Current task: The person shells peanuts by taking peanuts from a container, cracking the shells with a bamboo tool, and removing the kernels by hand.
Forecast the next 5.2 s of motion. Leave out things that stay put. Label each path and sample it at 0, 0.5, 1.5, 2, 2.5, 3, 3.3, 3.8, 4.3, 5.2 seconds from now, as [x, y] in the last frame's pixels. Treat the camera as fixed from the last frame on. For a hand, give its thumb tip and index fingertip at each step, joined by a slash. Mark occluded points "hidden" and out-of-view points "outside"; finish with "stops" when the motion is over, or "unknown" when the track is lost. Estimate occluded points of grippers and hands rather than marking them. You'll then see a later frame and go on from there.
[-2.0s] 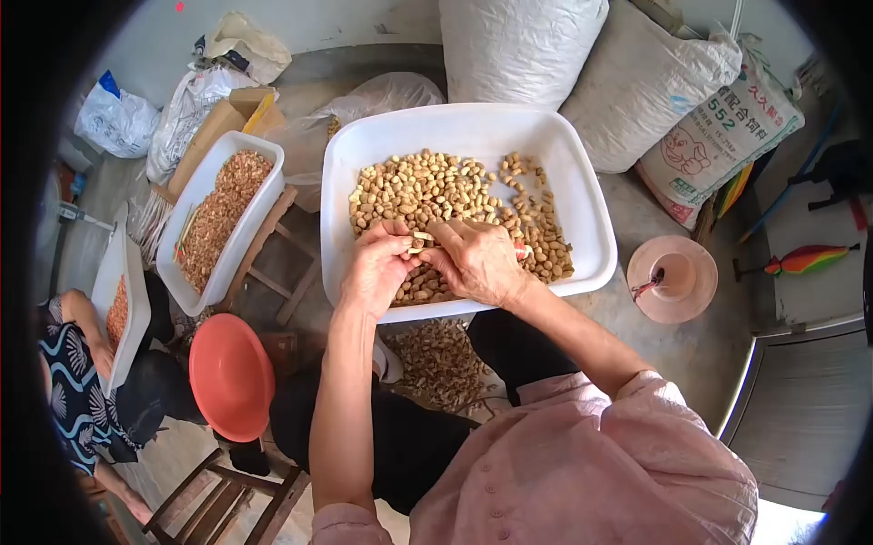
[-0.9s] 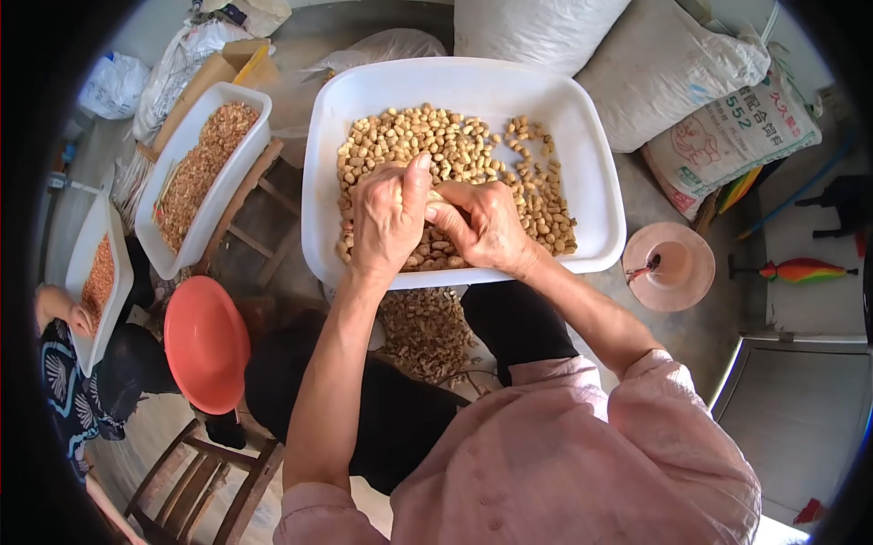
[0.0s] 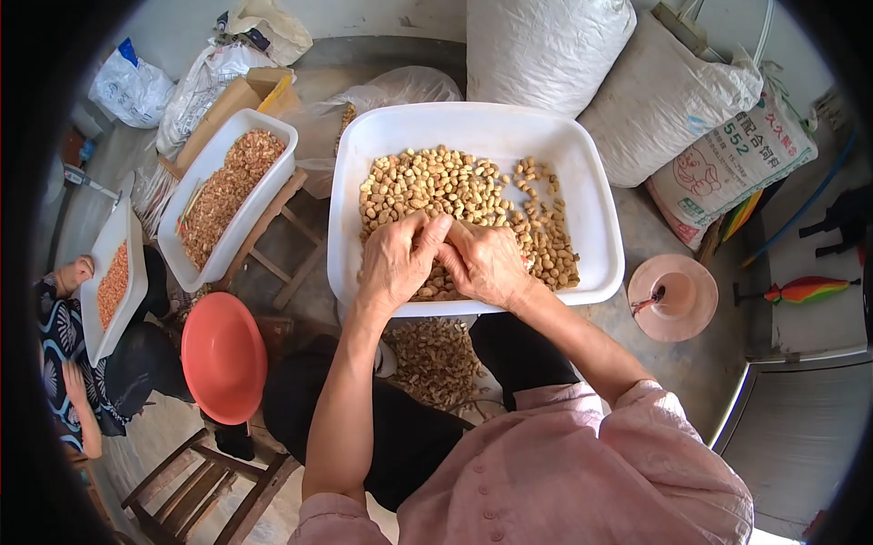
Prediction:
bamboo cracking tool with red end: [469, 244] [468, 242] [473, 250] [462, 238] [484, 231] stops
peanut in shell: hidden hidden [420, 243] [414, 237] [442, 230] [447, 225] [446, 224] [448, 222] [442, 227] [449, 230]
left hand: [444, 217]/[429, 239] [441, 213]/[428, 247] [414, 219]/[422, 237] [411, 216]/[420, 223] [434, 224]/[442, 219] [437, 231]/[446, 217] [435, 237]/[449, 214] [437, 244]/[449, 206] [439, 229]/[438, 239] [438, 241]/[434, 252]
right hand: [432, 250]/[450, 241] [434, 251]/[448, 243] [430, 252]/[452, 243] [435, 248]/[455, 233] [452, 232]/[449, 231] [462, 219]/[455, 219] [461, 220]/[455, 220] [456, 224]/[452, 217] [451, 229]/[448, 223] [459, 224]/[451, 231]

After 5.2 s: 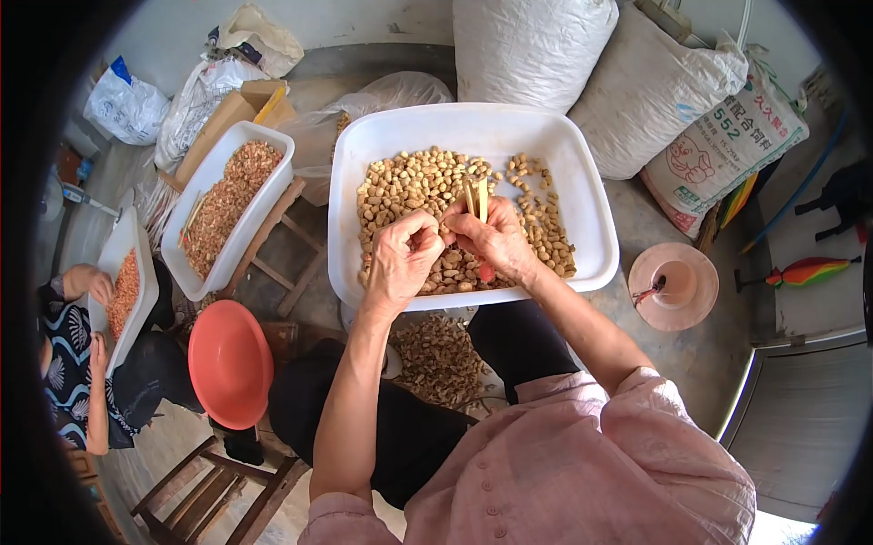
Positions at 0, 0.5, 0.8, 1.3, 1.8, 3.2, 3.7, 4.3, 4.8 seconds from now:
bamboo cracking tool with red end: [480, 222] [482, 222] [479, 221] [487, 218] [485, 217] [479, 225] [476, 229] [475, 227] [471, 239]
peanut in shell: [442, 225] [440, 221] [440, 219] [450, 215] [447, 217] [438, 224] [433, 229] [434, 220] [424, 232]
left hand: [432, 236]/[429, 246] [433, 222]/[444, 234] [435, 216]/[448, 229] [447, 223]/[467, 216] [438, 220]/[450, 225] [432, 222]/[433, 224] [427, 233]/[424, 235] [402, 213]/[424, 206] [403, 220]/[418, 235]
right hand: [451, 219]/[445, 225] [451, 215]/[445, 219] [448, 221]/[437, 225] [462, 207]/[454, 218] [456, 210]/[451, 217] [444, 224]/[442, 217] [442, 230]/[442, 224] [447, 224]/[446, 218] [436, 242]/[431, 224]

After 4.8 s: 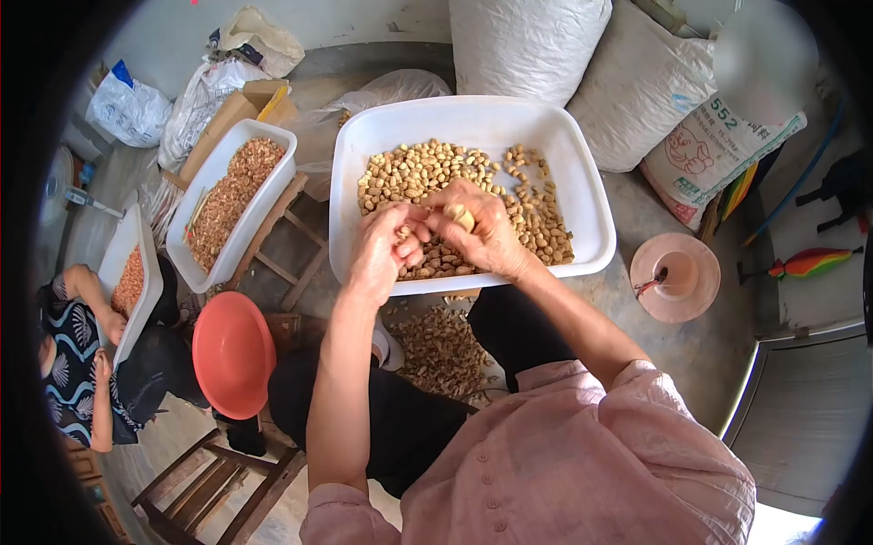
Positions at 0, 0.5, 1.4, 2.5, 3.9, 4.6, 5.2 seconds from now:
bamboo cracking tool with red end: [467, 221] [487, 223] [461, 228] [464, 228] [467, 233] [471, 222] [470, 225]
peanut in shell: hidden hidden [401, 229] [423, 224] [432, 231] [423, 218] [427, 220]
left hand: [400, 204]/[415, 218] [407, 274]/[411, 293] [398, 230]/[401, 228] [417, 229]/[419, 221] [430, 225]/[443, 219] [416, 213]/[431, 219] [420, 218]/[432, 219]
right hand: [433, 224]/[428, 207] [477, 174]/[468, 196] [451, 213]/[454, 231] [437, 235]/[450, 226] [437, 239]/[455, 237] [446, 219]/[463, 225] [442, 228]/[447, 207]

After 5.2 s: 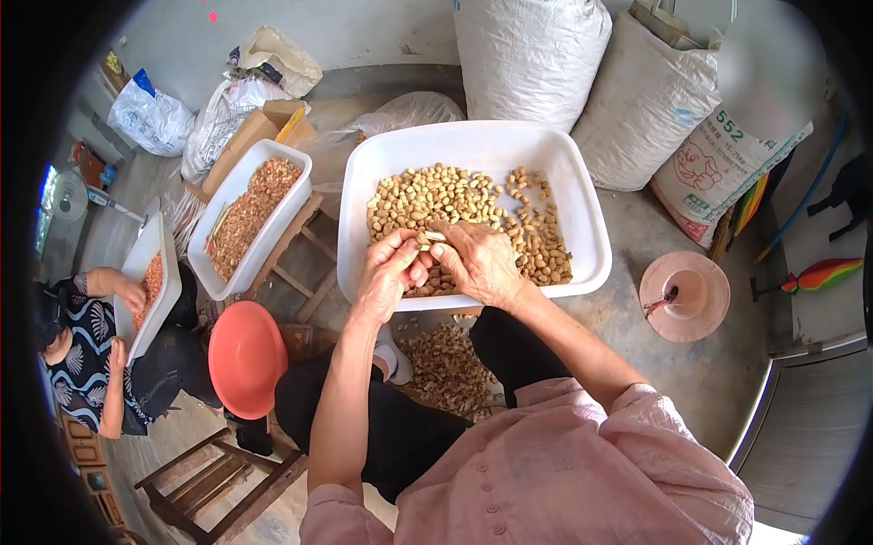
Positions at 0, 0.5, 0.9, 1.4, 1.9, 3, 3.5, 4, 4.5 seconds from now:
peanut in shell: [421, 243] [417, 257] [424, 249] [430, 253] [426, 255] [417, 254] [408, 249] [381, 247] hidden
left hand: [415, 240]/[426, 241] [410, 254]/[414, 264] [415, 251]/[425, 244] [430, 253]/[435, 245] [417, 242]/[430, 247] [409, 246]/[418, 257] [392, 245]/[402, 247] [370, 243]/[384, 247] [368, 278]/[389, 293]
right hand: [434, 250]/[441, 230] [429, 265]/[437, 252] [429, 260]/[453, 254] [429, 259]/[454, 257] [424, 264]/[451, 257] [427, 266]/[443, 247] [430, 259]/[450, 249] [436, 241]/[462, 245] [438, 236]/[462, 245]

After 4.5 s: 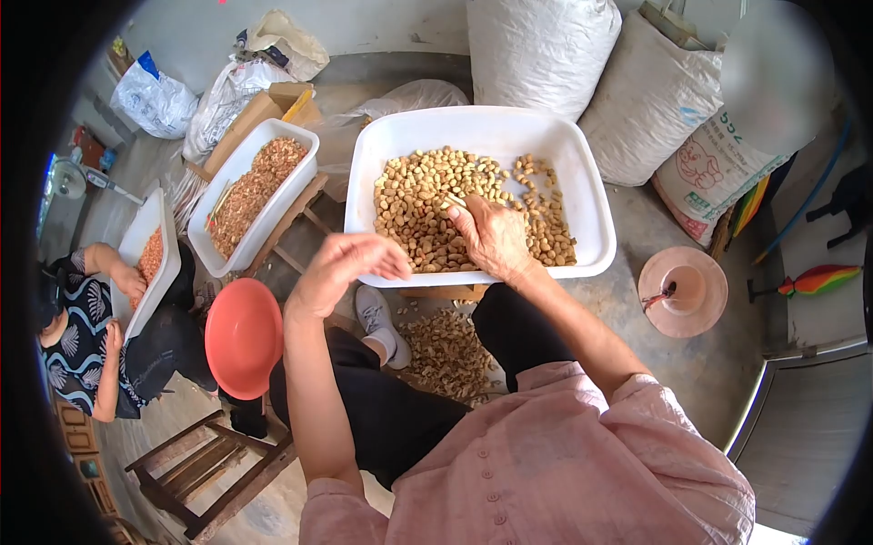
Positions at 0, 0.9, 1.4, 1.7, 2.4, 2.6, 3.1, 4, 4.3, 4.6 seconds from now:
bamboo cracking tool with red end: [472, 217] [496, 208] [476, 212] [471, 218] [476, 224] [477, 226] [487, 207] [482, 212] [483, 212] [474, 221]
left hand: [381, 245]/[400, 262] [457, 242]/[455, 234] [426, 210]/[430, 204] [418, 203]/[423, 199] [422, 208]/[427, 210] [415, 206]/[422, 206] [409, 208]/[416, 206] [428, 247]/[423, 242] [424, 236]/[424, 233] [415, 211]/[421, 197]
right hand: [450, 210]/[473, 221] [481, 185]/[483, 207] [457, 203]/[474, 218] [448, 216]/[470, 221] unknown

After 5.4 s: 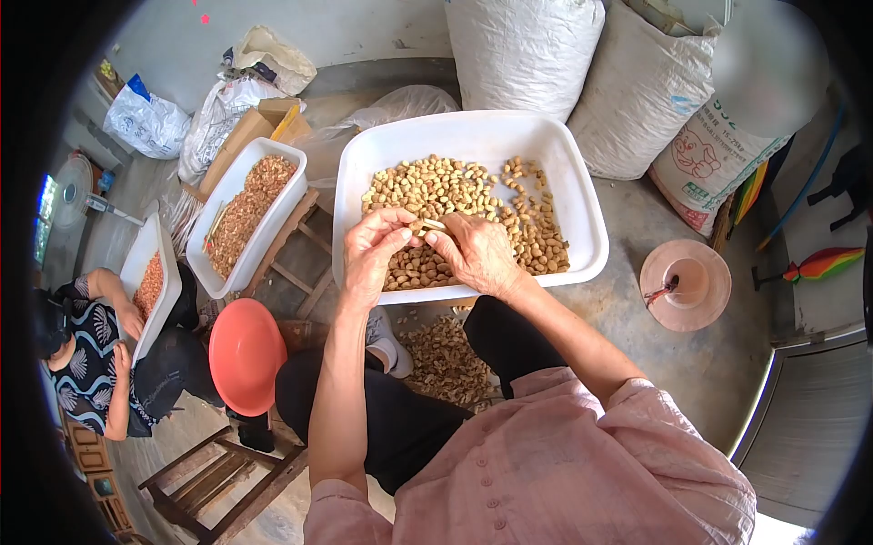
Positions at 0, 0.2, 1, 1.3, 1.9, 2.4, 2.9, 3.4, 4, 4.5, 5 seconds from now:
bamboo cracking tool with red end: [460, 236] [459, 236] [462, 239] [467, 241] stops
peanut in shell: [415, 226] [414, 228] [417, 235] [417, 240] [416, 247] [417, 246] [416, 248] [414, 248] hidden hidden [418, 242]
left hand: [408, 232]/[413, 219] [406, 229]/[414, 220] [411, 233]/[411, 230] [410, 236]/[412, 232] [411, 242]/[410, 242] [410, 241]/[409, 242] [408, 247]/[409, 249] [409, 243]/[409, 245] [427, 229]/[425, 234] [438, 214]/[439, 233] [416, 224]/[411, 248]
right hand: [429, 238]/[451, 237] [429, 238]/[451, 236] [426, 246]/[448, 239] [425, 251]/[447, 241] [424, 257]/[452, 250] [424, 255]/[452, 245] [421, 258]/[444, 242] [421, 261]/[446, 250] [424, 256]/[447, 249] stops

